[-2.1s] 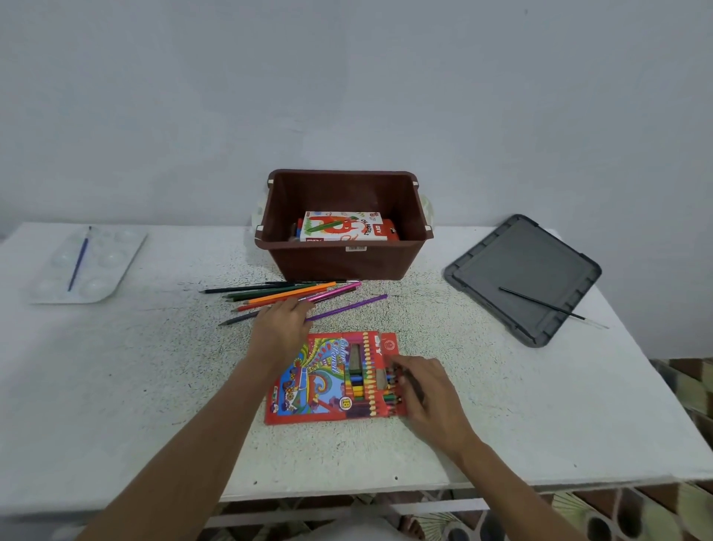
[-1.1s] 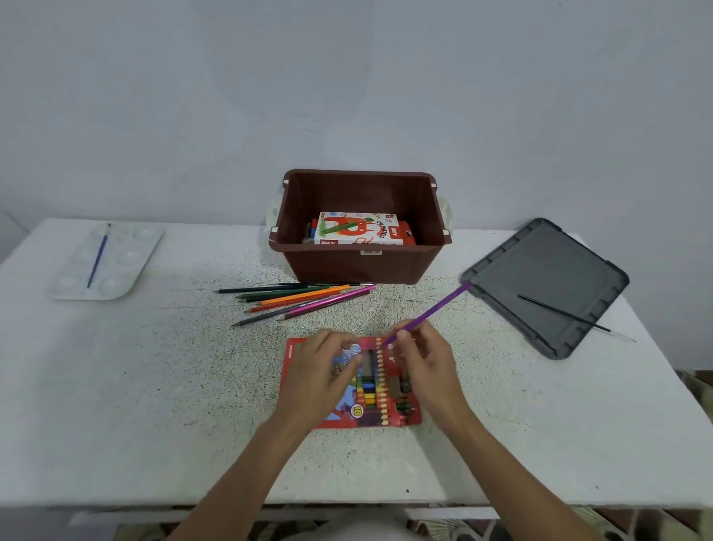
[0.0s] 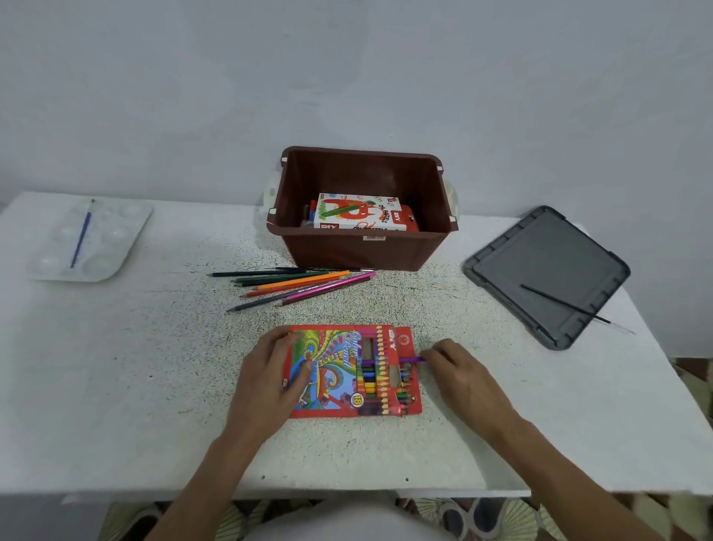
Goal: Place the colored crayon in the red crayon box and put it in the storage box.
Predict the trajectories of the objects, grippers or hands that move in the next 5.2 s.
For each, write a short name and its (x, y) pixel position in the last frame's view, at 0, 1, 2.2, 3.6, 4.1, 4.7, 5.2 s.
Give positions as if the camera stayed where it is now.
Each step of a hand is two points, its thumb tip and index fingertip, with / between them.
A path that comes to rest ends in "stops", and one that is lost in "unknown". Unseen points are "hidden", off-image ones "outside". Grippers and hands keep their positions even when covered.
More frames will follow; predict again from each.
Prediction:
dark magenta pencil: (324, 290) (324, 290) (445, 318) hidden hidden hidden hidden
bright pink pencil: (330, 284) (330, 284) (330, 284) (330, 284) (339, 298) (335, 297) (343, 284)
left hand: (308, 362)/(296, 338) (278, 327)/(280, 304) (324, 347)/(325, 338) (297, 350)/(294, 338) (315, 317)/(314, 307) (296, 308)/(307, 303) (333, 326)/(336, 312)
right hand: (432, 375)/(425, 356) (419, 367)/(408, 353) (456, 334)/(450, 314) (414, 374)/(402, 338) (414, 374)/(405, 338) (412, 373)/(404, 341) (405, 365)/(395, 346)

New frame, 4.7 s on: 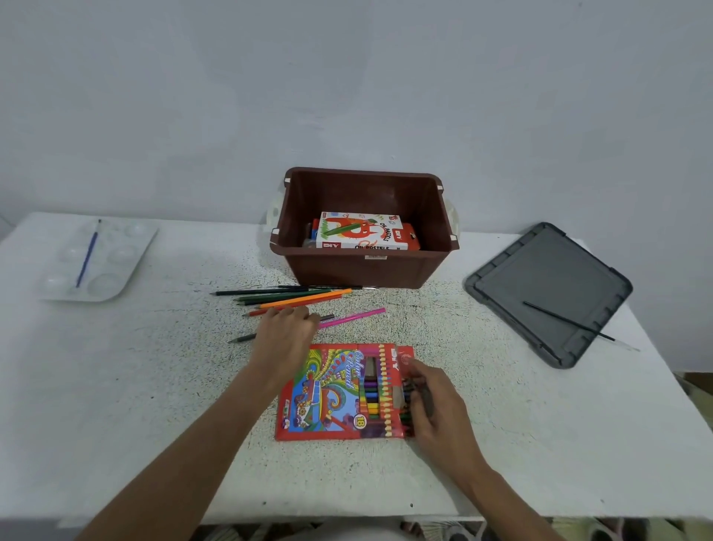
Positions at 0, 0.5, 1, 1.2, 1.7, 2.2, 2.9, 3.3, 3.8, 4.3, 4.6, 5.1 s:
bright pink pencil: (338, 321) (345, 311) (332, 359) (369, 363) (460, 357) (442, 367) hidden hidden hidden hidden hidden hidden
gray pencil: (283, 329) (283, 329) (283, 329) (283, 329) (283, 329) (283, 329) (283, 329) (283, 329) (284, 328) (291, 311) (326, 341) (430, 351)
left hand: (298, 327)/(309, 322) (335, 346)/(339, 332) (375, 379)/(373, 368) (356, 365)/(357, 356) (300, 363)/(299, 352) (298, 365)/(297, 354) (298, 370)/(299, 356) (299, 367)/(299, 356) (271, 344)/(272, 327) (300, 318)/(300, 317) (342, 347)/(345, 342) (297, 350)/(296, 348)
right hand: (415, 393)/(407, 361) (408, 385)/(397, 366) (393, 382)/(386, 363) (426, 377)/(420, 359) (526, 369)/(516, 354) (500, 376)/(490, 359) (417, 377)/(417, 371) (420, 374)/(405, 361) (422, 379)/(405, 355) (406, 369)/(395, 351) (381, 361)/(375, 341) (484, 357)/(474, 343)

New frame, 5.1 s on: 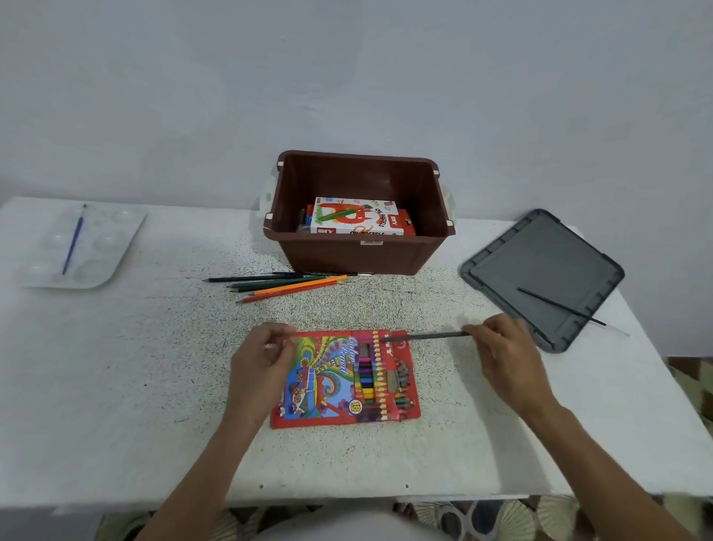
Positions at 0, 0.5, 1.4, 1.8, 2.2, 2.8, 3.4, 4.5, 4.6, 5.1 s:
gray pencil: (427, 336) (417, 348) hidden hidden hidden hidden hidden hidden hidden hidden
red pencil: (287, 292) (287, 292) (287, 292) (292, 313) (303, 287) (335, 335) (444, 343) hidden hidden hidden
orange pencil: (297, 286) (297, 286) (297, 286) (302, 297) (309, 309) (308, 326) (308, 326) (307, 326) (303, 326) (277, 287)
left hand: (292, 337)/(291, 334) (293, 353)/(291, 344) (275, 330)/(276, 316) (269, 334)/(265, 313) (297, 308)/(293, 302) (354, 347)/(349, 337) (297, 354)/(292, 351) (269, 346)/(275, 330) (269, 343)/(273, 328) (302, 321)/(297, 319)
right hand: (478, 343)/(469, 328) (441, 351)/(436, 338) (410, 357)/(403, 347) (409, 357)/(401, 347) (406, 349)/(399, 341) (392, 352)/(387, 343) (493, 345)/(490, 336) (413, 360)/(405, 335) (414, 360)/(402, 340) (403, 349)/(394, 337)

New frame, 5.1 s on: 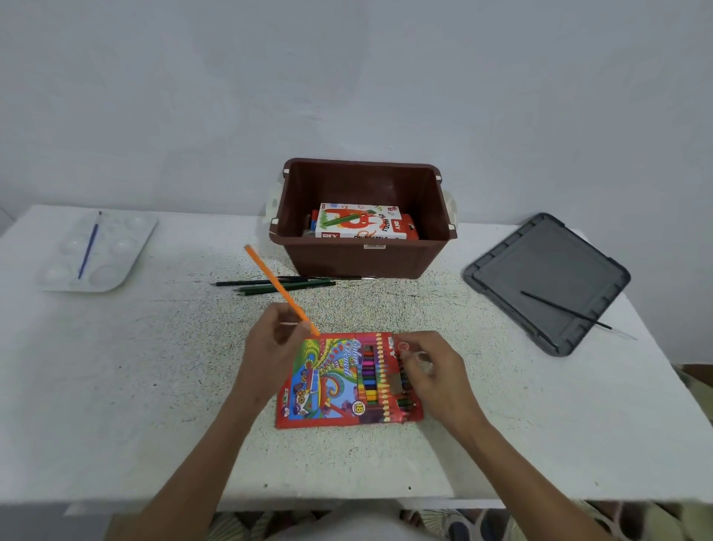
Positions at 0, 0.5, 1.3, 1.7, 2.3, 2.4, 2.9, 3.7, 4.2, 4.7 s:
orange pencil: (282, 290) (319, 342) (438, 335) (427, 343) hidden hidden hidden hidden hidden hidden
dark green pencil: (286, 288) (286, 288) (286, 288) (286, 288) (286, 288) (286, 288) (290, 306) (334, 327) (421, 340) (425, 340)
left hand: (306, 323)/(302, 321) (360, 363)/(355, 353) (307, 359)/(306, 353) (306, 360)/(306, 354) (296, 346)/(296, 338) (283, 330)/(285, 320) (266, 323)/(263, 307) (357, 344)/(352, 333) (314, 330)/(315, 328) (290, 345)/(290, 343)
right hand: (405, 351)/(397, 339) (377, 360)/(368, 350) (490, 339)/(484, 330) (468, 352)/(461, 341) (409, 366)/(404, 332) (409, 366)/(404, 331) (409, 368)/(403, 337) (384, 360)/(376, 337) (468, 355)/(462, 341) (466, 352)/(457, 335)

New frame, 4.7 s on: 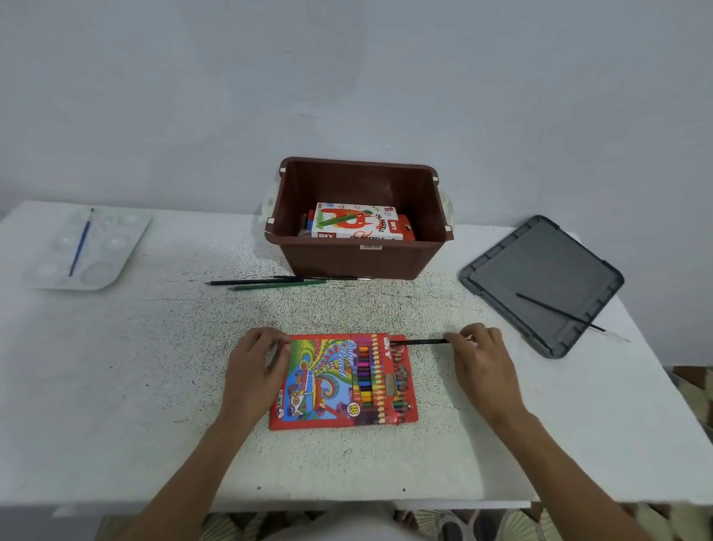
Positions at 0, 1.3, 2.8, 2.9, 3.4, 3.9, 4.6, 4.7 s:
green pencil: (277, 284) (283, 309) (424, 340) (414, 340) hidden hidden hidden hidden
black pencil: (254, 281) (254, 281) (254, 281) (254, 281) (254, 281) (258, 284) (320, 296) (330, 310)
left hand: (285, 346)/(285, 344) (265, 315)/(262, 309) (287, 344)/(288, 336) (288, 344)/(289, 336) (286, 332)/(287, 329) (254, 309)/(252, 276) (320, 305)/(323, 299) (329, 311)/(331, 306)
right hand: (462, 353)/(453, 337) (404, 367)/(404, 327) (461, 348)/(455, 339) (443, 351)/(435, 338) (406, 360)/(400, 324) (409, 360)/(406, 324) (380, 345)/(384, 316) (373, 343)/(372, 319)

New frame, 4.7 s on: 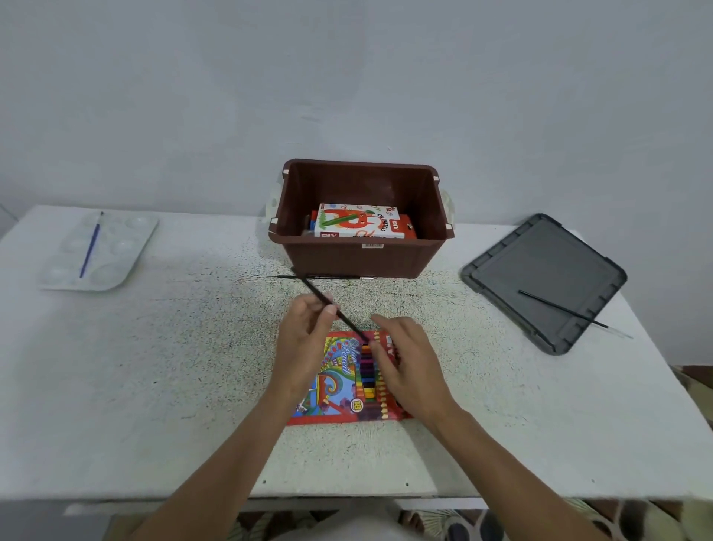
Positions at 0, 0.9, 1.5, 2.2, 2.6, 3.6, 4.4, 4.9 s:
black pencil: (332, 307) (434, 333) hidden hidden hidden hidden hidden hidden
left hand: (332, 308)/(333, 303) (288, 345)/(290, 336) (289, 349)/(292, 342) (291, 347)/(293, 344) (307, 356)/(300, 345) (333, 391)/(316, 346) (348, 406)/(321, 335) (348, 406)/(321, 336)
right hand: (375, 340)/(374, 316) (484, 344)/(477, 331) (397, 358)/(393, 328) (399, 356)/(397, 321) (395, 357)/(399, 321) (382, 385)/(401, 332) (374, 405)/(397, 350) (374, 417)/(400, 360)

